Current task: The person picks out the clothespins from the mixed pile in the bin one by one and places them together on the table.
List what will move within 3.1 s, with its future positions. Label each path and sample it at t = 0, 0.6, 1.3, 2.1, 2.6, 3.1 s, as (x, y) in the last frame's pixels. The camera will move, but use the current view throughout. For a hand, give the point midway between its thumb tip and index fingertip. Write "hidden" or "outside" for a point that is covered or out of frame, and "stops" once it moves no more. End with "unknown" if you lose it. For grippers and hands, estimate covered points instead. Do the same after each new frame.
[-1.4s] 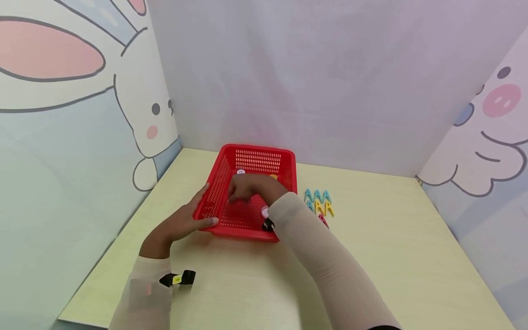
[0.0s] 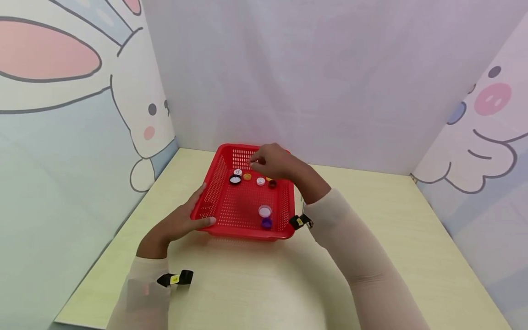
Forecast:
red clothespin: (255, 162) (287, 171) (326, 200) (332, 211) (330, 218) (331, 221)
right hand: (247, 167) (285, 181) (324, 204) (330, 216) (327, 222) (327, 224)

